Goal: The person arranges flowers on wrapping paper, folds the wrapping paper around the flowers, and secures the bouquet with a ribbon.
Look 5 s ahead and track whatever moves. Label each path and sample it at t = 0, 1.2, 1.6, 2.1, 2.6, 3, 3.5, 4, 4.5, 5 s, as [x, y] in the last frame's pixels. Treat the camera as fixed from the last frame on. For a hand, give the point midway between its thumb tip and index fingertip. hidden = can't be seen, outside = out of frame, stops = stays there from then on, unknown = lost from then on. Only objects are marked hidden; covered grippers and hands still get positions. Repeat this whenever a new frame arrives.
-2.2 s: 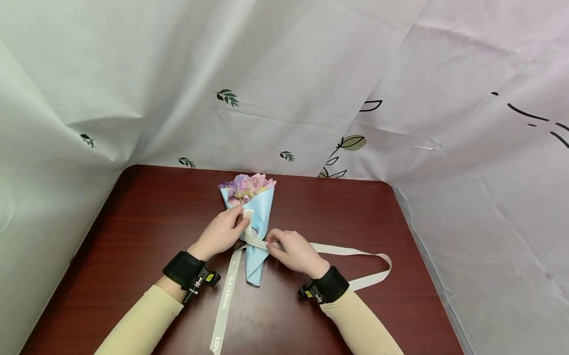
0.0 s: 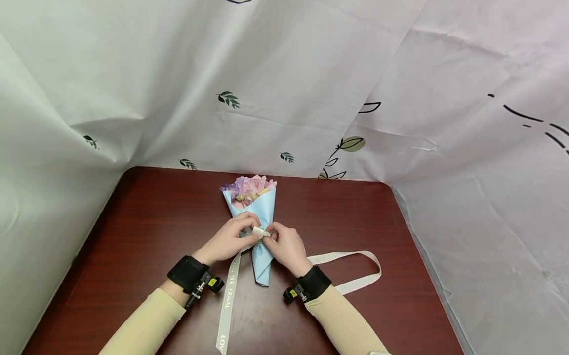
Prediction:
right hand: [265, 237] [266, 241] [269, 236] [269, 239] [273, 244] [267, 247] [269, 248] [268, 248] [271, 247] [273, 243]

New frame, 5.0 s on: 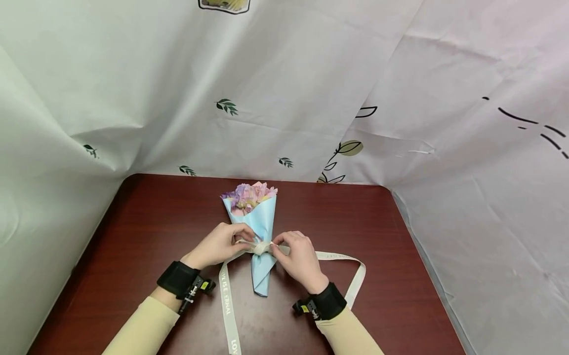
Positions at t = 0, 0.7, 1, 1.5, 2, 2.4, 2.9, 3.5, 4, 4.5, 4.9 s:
left hand: [251, 247] [239, 249] [233, 250] [229, 242] [225, 247] [223, 243] [216, 250] [215, 245] [203, 247] [202, 254] [203, 255]
right hand: [273, 248] [283, 241] [279, 247] [290, 235] [289, 243] [291, 240] [291, 236] [290, 237] [294, 237] [299, 237] [299, 235]

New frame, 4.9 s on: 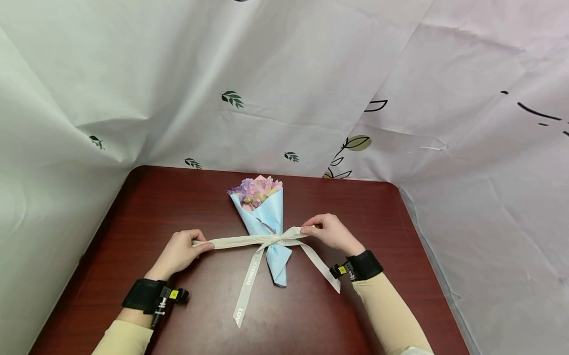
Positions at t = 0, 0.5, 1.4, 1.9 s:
left hand: [207, 249] [206, 250] [205, 256] [199, 257]
right hand: [304, 232] [316, 222] [319, 226] [317, 233]

